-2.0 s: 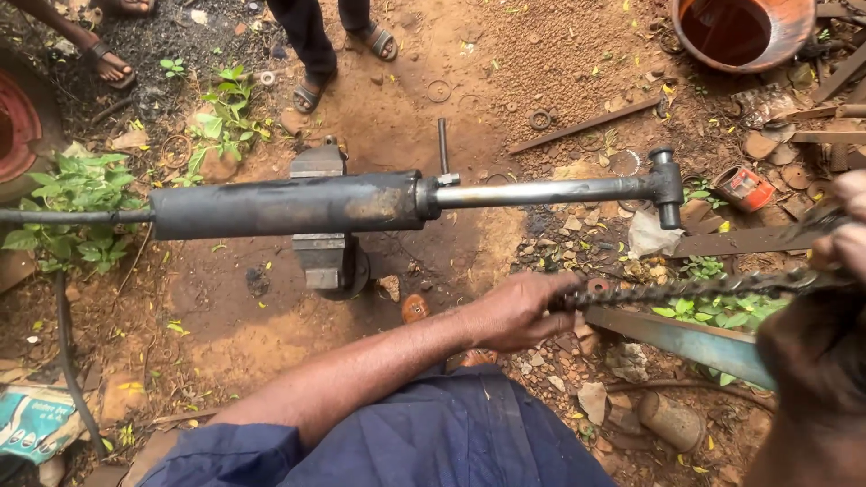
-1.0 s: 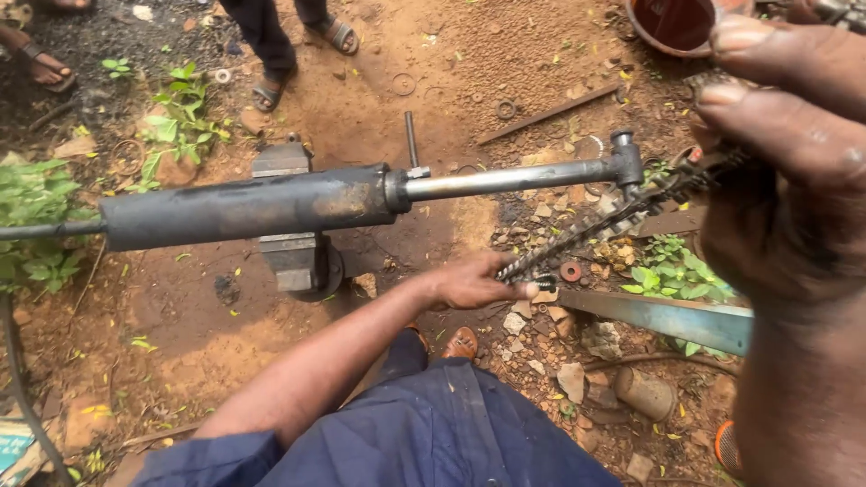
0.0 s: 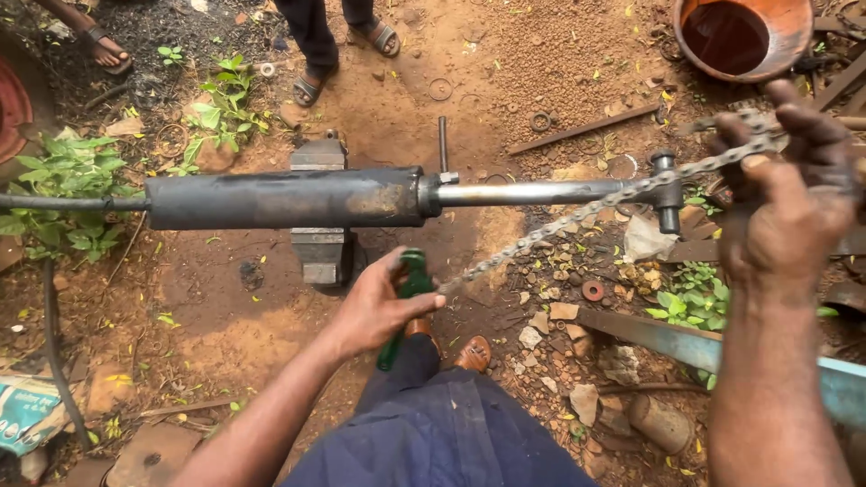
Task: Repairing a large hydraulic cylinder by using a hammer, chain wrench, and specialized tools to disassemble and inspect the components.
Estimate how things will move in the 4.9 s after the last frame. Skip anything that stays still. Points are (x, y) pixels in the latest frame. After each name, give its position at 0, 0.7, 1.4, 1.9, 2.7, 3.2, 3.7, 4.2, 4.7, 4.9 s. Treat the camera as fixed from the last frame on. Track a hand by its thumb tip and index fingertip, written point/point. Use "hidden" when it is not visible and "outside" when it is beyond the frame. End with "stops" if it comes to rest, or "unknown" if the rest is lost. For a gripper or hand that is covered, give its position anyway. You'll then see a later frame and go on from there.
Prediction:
green-handled chain wrench: (417, 281) (271, 231) (287, 211) (366, 125) (390, 140) (335, 41) (238, 248) (372, 228) (409, 243) (417, 251)
left hand: (439, 303)/(430, 276) (247, 203)/(225, 170) (280, 156)/(258, 132) (369, 134)/(357, 132) (392, 147)/(382, 143) (347, 53)/(330, 45) (208, 228)/(194, 225) (381, 230)/(373, 229) (403, 209)/(396, 209) (405, 203)/(398, 200)
right hand: (751, 155)/(782, 112) (517, 154)/(529, 129) (443, 113)/(439, 113) (448, 136)/(455, 133) (473, 150)/(473, 148) (465, 129)/(463, 129) (478, 140)/(477, 136) (474, 136)/(475, 133) (426, 190)/(436, 202) (419, 207)/(427, 222)

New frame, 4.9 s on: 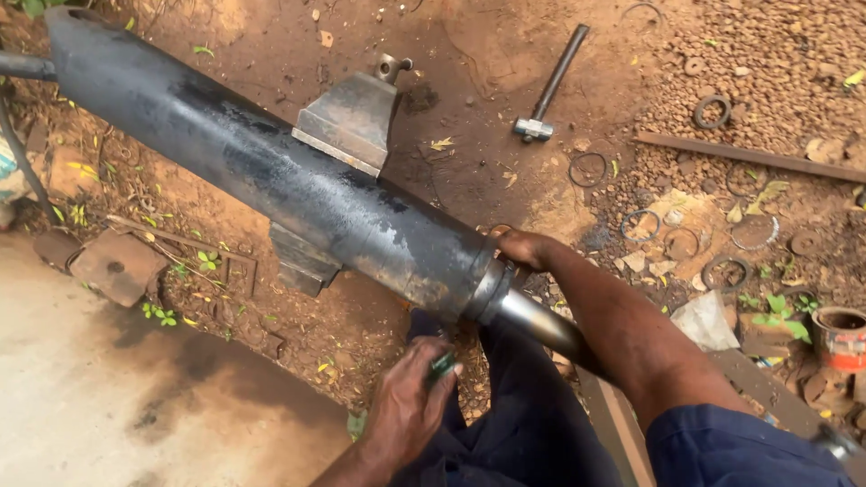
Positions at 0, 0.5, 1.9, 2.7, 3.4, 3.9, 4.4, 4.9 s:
green-handled chain wrench: (441, 365) (438, 372) hidden (761, 141) (539, 229) (524, 225) (595, 225) (515, 252)
right hand: (480, 239)/(481, 248) (462, 244)/(455, 253) (455, 172)/(432, 143) (744, 186)/(621, 201) (552, 179)/(519, 198) (541, 179)/(518, 197) (527, 184)/(514, 194) (487, 232)/(470, 235)

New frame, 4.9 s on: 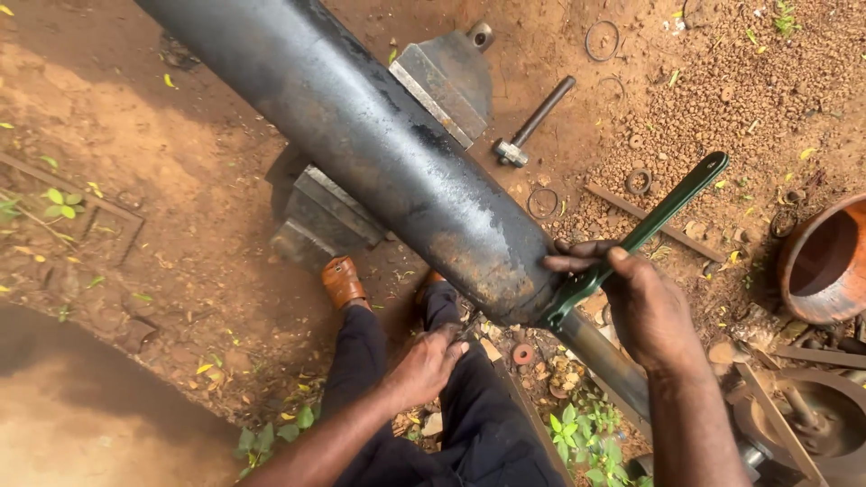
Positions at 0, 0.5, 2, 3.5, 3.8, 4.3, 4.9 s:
green-handled chain wrench: (593, 277) (581, 282) (567, 282) (556, 253) (590, 253) (578, 273) (580, 275)
left hand: (464, 341)/(459, 331) (480, 367)/(484, 341) (494, 334)/(487, 325) (508, 349)/(492, 339) (510, 349)/(495, 342) (527, 329)/(512, 321) (526, 326)/(514, 302)
right hand: (613, 254)/(572, 253) (607, 251)/(567, 255) (581, 284)/(569, 260) (592, 277)/(572, 258) (645, 234)/(609, 235) (613, 253)/(584, 254) (612, 255)/(576, 255)

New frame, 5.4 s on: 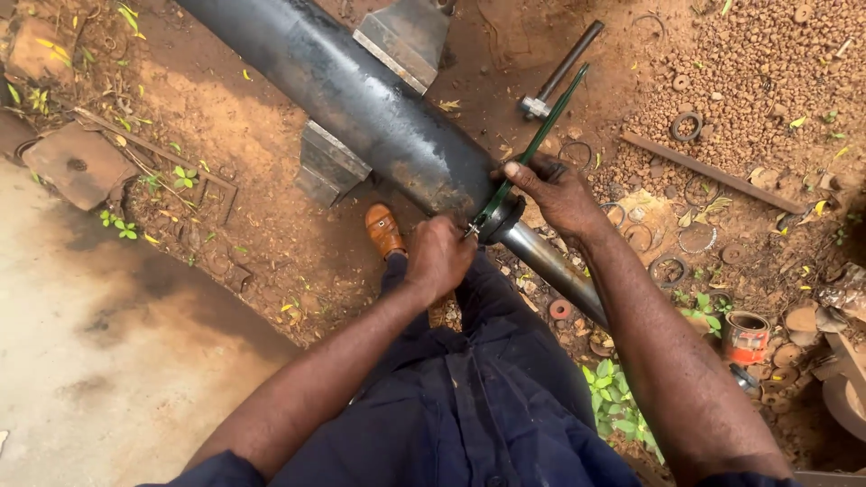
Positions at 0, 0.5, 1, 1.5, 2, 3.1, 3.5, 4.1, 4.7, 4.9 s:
left hand: (469, 239)/(460, 240) (469, 232)/(466, 230) (469, 237)/(453, 229) (468, 234)/(454, 235) (455, 255)/(446, 247) (483, 234)/(461, 234) (484, 236)/(465, 239) (473, 241)/(464, 231) stops
right hand: (508, 168)/(501, 174) (506, 168)/(502, 172) (502, 169)/(500, 170) (498, 172)/(513, 157) (495, 169)/(510, 156) (511, 174)/(503, 174) stops

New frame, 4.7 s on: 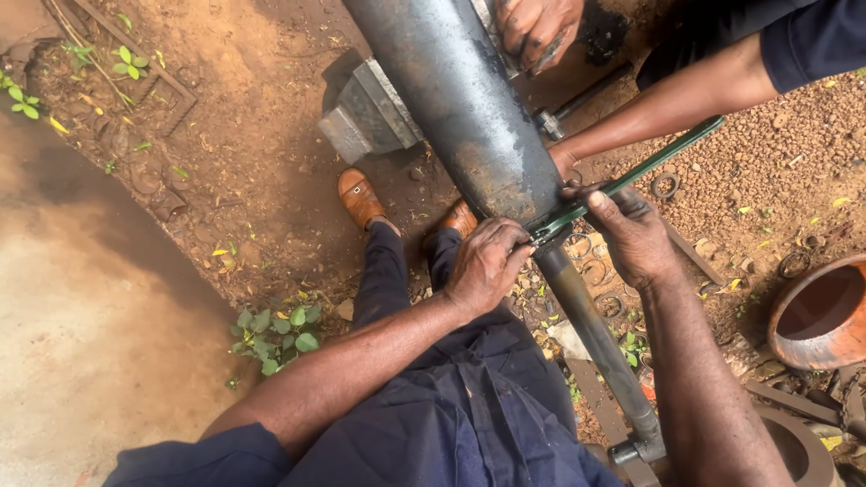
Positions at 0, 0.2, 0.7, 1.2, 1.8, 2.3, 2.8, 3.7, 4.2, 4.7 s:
green-handled chain wrench: (572, 214) (576, 216) (579, 218) (574, 220) (576, 219) (581, 217) (573, 217) (598, 219) (605, 249) (609, 258)
left hand: (527, 251)/(522, 243) (528, 250)/(525, 242) (529, 250)/(524, 241) (526, 252)/(521, 243) (528, 253)/(523, 244) (531, 253)/(526, 241) (530, 250)/(526, 238) (527, 261)/(524, 245) (541, 290)/(541, 276) (570, 290)/(572, 277)
right hand: (593, 199)/(583, 195) (594, 201)/(581, 194) (596, 207)/(589, 196) (603, 211)/(589, 203) (594, 223)/(590, 203) (593, 219)/(587, 199) (589, 218)/(585, 197) (625, 211)/(617, 201) (617, 247)/(610, 238) (624, 255)/(616, 248)

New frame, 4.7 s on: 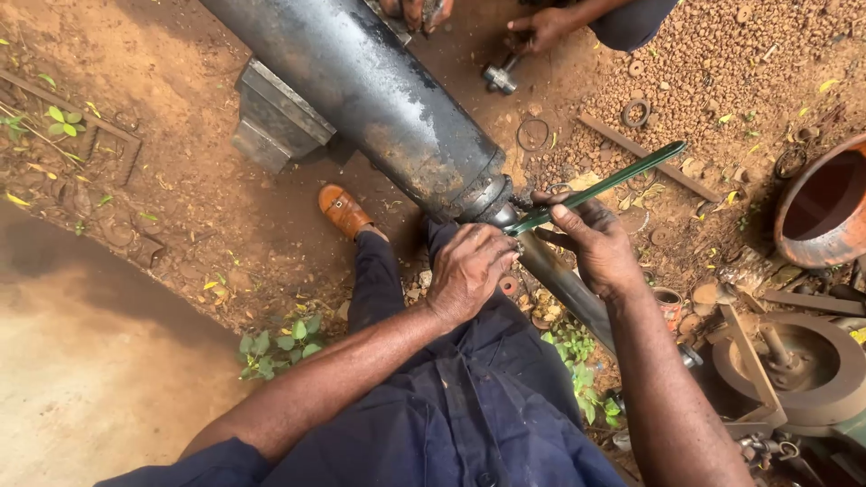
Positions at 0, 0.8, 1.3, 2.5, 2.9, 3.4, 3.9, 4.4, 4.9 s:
green-handled chain wrench: (544, 215) (552, 215) (562, 213) (557, 207) (570, 212) (545, 225) (581, 239) (576, 233) (598, 237)
left hand: (511, 258)/(510, 244) (518, 235)/(511, 228) (520, 244)/(514, 234) (497, 238)/(503, 220) (497, 241)/(500, 221) (495, 239)/(490, 228) (516, 248)/(510, 239) (499, 247)/(494, 228) (486, 249)/(487, 226)
right hand: (559, 208)/(552, 202) (559, 205)/(548, 205) (577, 201)/(566, 201) (576, 199)/(567, 195) (580, 202)/(573, 201) (571, 217)/(560, 206) (597, 235)/(584, 230) (595, 228)/(583, 221) (620, 212)/(605, 206)

